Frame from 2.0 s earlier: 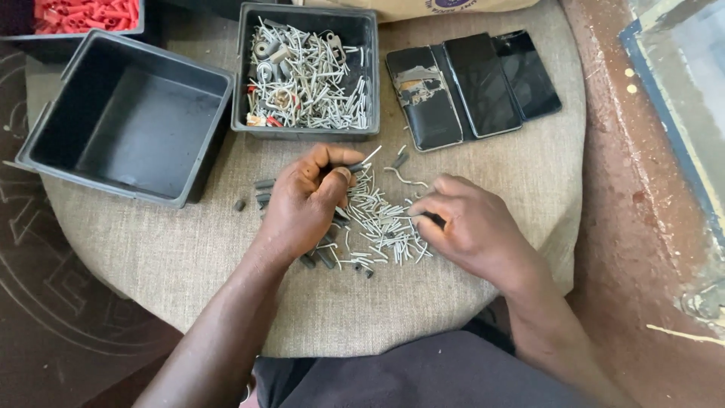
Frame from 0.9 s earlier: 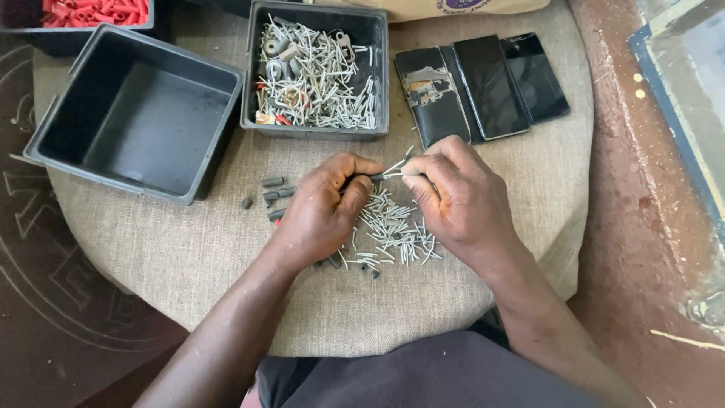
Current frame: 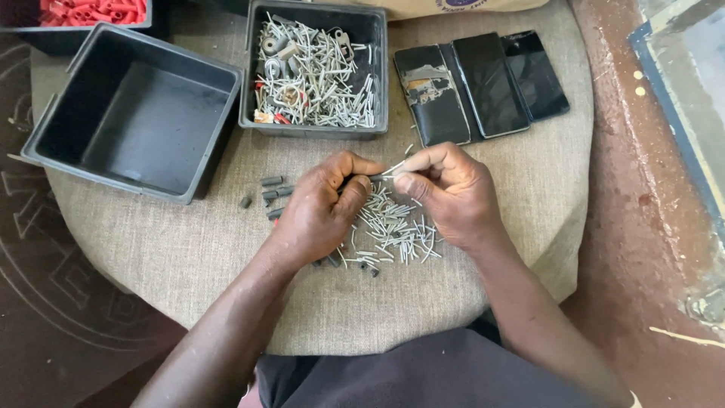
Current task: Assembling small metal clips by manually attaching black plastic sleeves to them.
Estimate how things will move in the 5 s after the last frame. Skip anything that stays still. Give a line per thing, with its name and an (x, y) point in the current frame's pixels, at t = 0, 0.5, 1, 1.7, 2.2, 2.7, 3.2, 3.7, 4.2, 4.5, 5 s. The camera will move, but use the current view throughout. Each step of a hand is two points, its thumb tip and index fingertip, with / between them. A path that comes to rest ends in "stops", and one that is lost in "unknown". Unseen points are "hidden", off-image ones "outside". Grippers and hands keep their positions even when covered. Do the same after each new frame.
black plastic sleeve: (375, 178) (375, 176) (382, 181) (374, 186) (387, 171) outside hidden hidden hidden hidden hidden
thin metal clip wire: (393, 169) (393, 167) hidden hidden (412, 166) outside hidden hidden hidden hidden hidden
thin metal clip wire: (387, 178) (389, 174) hidden hidden (365, 177) hidden hidden hidden hidden hidden hidden
left hand: (361, 182)/(378, 173) (361, 183)/(380, 175) (364, 185)/(385, 177) (358, 186)/(379, 179) (340, 170)/(356, 148) (343, 173)/(366, 162) (341, 168)/(363, 162) (238, 52)/(247, 38) (317, 232)/(314, 219) (317, 242)/(310, 235) (323, 256)/(315, 249)
right hand: (398, 178)/(404, 170) (403, 173)/(406, 159) (396, 173)/(402, 166) (386, 185)/(383, 174) (400, 183)/(403, 164) outside (465, 87)/(465, 76) (443, 209)/(442, 195) (430, 202)/(423, 191) (428, 214)/(422, 203) (409, 212)/(407, 205)

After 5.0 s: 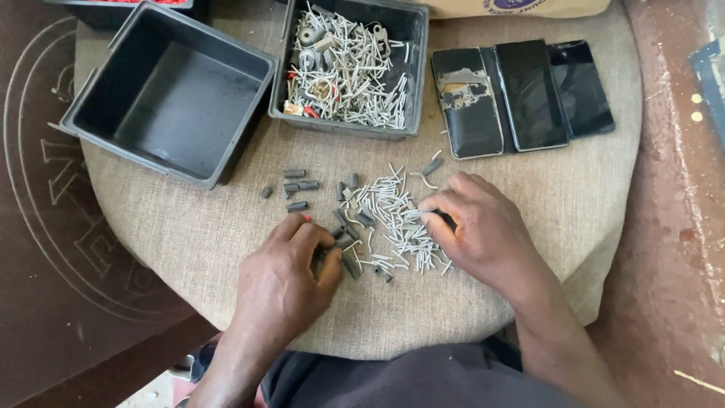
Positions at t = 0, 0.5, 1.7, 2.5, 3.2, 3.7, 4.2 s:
black plastic sleeve: (321, 254) (335, 215) (349, 226) (366, 226) (392, 231) (403, 239) (403, 239)
thin metal clip wire: hidden hidden hidden (441, 220) (413, 235) (412, 239) hidden
left hand: (334, 253)/(327, 245) (331, 231)/(336, 196) (358, 239)/(357, 223) (373, 240)/(373, 223) (385, 238)/(391, 214) (395, 243)/(396, 233) (392, 242)/(403, 231)
right hand: (426, 218)/(424, 210) (440, 214)/(437, 207) (424, 221)/(420, 215) (450, 224)/(447, 216) (428, 247)/(430, 240) (428, 245)/(427, 247) (414, 245)/(407, 234)

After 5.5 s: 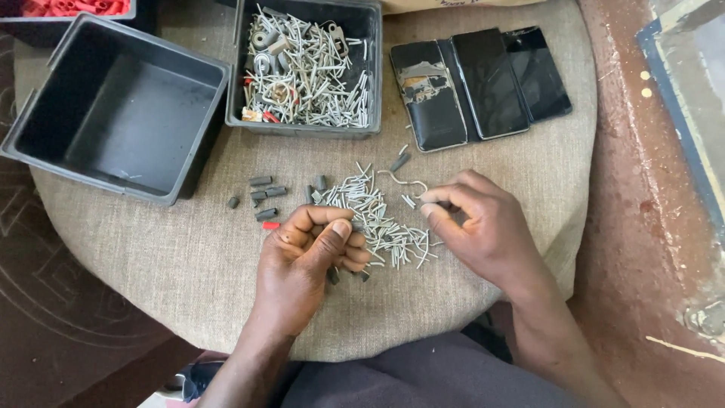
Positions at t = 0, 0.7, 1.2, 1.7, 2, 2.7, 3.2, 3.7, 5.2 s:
thin metal clip wire: (408, 202) (409, 203) (375, 231) hidden hidden hidden hidden hidden hidden
left hand: (343, 226)/(352, 217) (341, 227)/(352, 217) (350, 232)/(357, 216) (353, 234)/(359, 214) (333, 223)/(347, 205) (334, 224)/(346, 206) (334, 225)/(345, 209) (335, 226)/(346, 209) (328, 226)/(341, 211)
right hand: (427, 210)/(425, 203) (421, 210)/(420, 216) (389, 237)/(374, 225) (379, 235)/(380, 217) (440, 186)/(437, 175) (397, 236)/(385, 217) (403, 232)/(408, 233) (386, 235)/(384, 210) (400, 224)/(389, 211)

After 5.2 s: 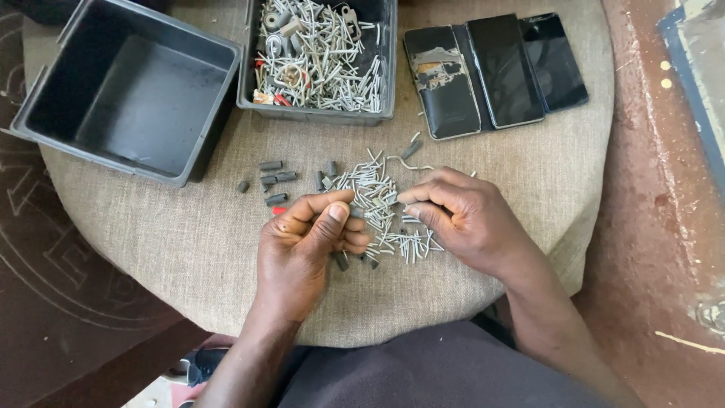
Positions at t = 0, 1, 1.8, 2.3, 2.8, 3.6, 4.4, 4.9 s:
black plastic sleeve: (356, 211) (370, 211) (373, 210) (369, 207) (371, 210) (373, 213) (378, 218) (377, 222)
thin metal clip wire: (409, 218) (384, 214) (386, 207) (383, 204) (384, 207) (384, 211) (364, 228) hidden
left hand: (340, 211)/(352, 197) (353, 210)/(365, 200) (360, 218)/(364, 202) (356, 218)/(361, 199) (358, 223)/(360, 203) (359, 223)/(361, 203) (383, 240)/(378, 206) (371, 234)/(374, 209)
right hand: (412, 211)/(400, 198) (390, 226)/(392, 213) (396, 213)/(397, 204) (394, 212)/(388, 195) (395, 219)/(392, 202) (390, 225)/(386, 208) (399, 219)/(395, 203) (391, 227)/(389, 212)

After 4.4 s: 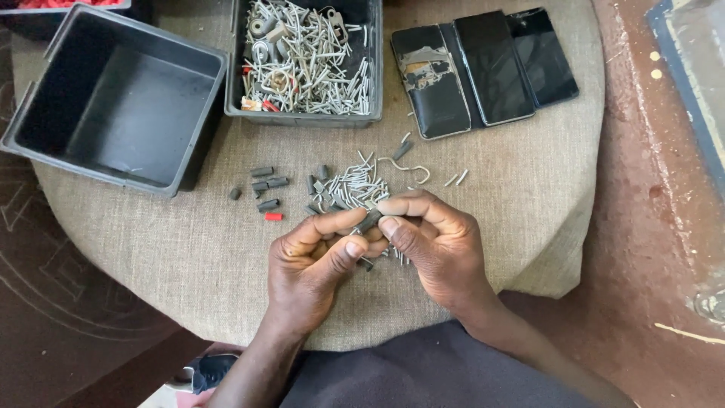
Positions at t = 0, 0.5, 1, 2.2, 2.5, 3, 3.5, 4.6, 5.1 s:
black plastic sleeve: (367, 222) (365, 226) (375, 221) (349, 221) (345, 220) (351, 223) (355, 222) (358, 224) (361, 229)
thin metal clip wire: hidden hidden hidden (404, 208) (390, 221) (373, 229) (375, 225) (374, 227) (381, 230)
left hand: (372, 244)/(367, 210) (360, 239)/(362, 214) (360, 232)/(366, 212) (330, 221)/(355, 205) (329, 218)/(354, 206) (332, 219)/(357, 207) (336, 221)/(351, 205) (339, 224)/(353, 208) (343, 225)/(359, 212)
right hand: (388, 223)/(384, 207) (380, 231)/(378, 216) (395, 221)/(391, 209) (419, 221)/(416, 216) (401, 225)/(387, 215) (387, 228)/(373, 224) (385, 225)/(375, 221) (390, 227)/(378, 227) (395, 236)/(394, 226)

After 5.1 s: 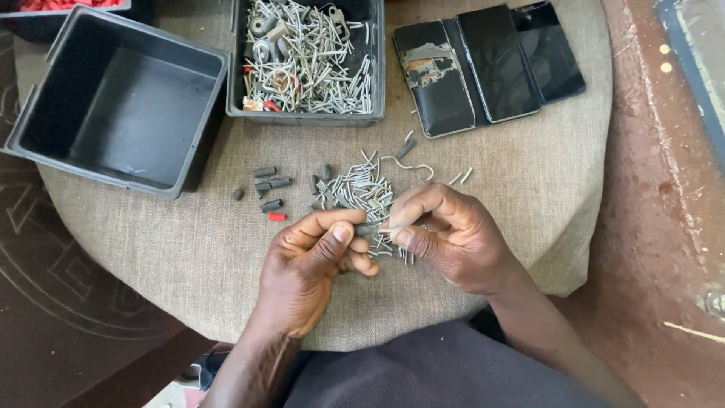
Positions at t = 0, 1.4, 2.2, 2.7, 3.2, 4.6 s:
black plastic sleeve: (365, 229) (371, 228) (380, 240) (378, 238) (382, 237) (382, 223)
thin metal clip wire: (385, 230) (386, 226) (397, 241) (393, 239) (396, 231) (397, 218)
left hand: (347, 225)/(363, 212) (354, 241)/(365, 220) (364, 246)/(377, 226) (362, 243)/(371, 222) (368, 252)/(379, 225) (374, 246)/(371, 222)
right hand: (399, 236)/(398, 226) (398, 232)/(404, 227) (410, 251)/(429, 251) (397, 249)/(414, 252) (403, 238)/(397, 225) (404, 231)/(401, 211)

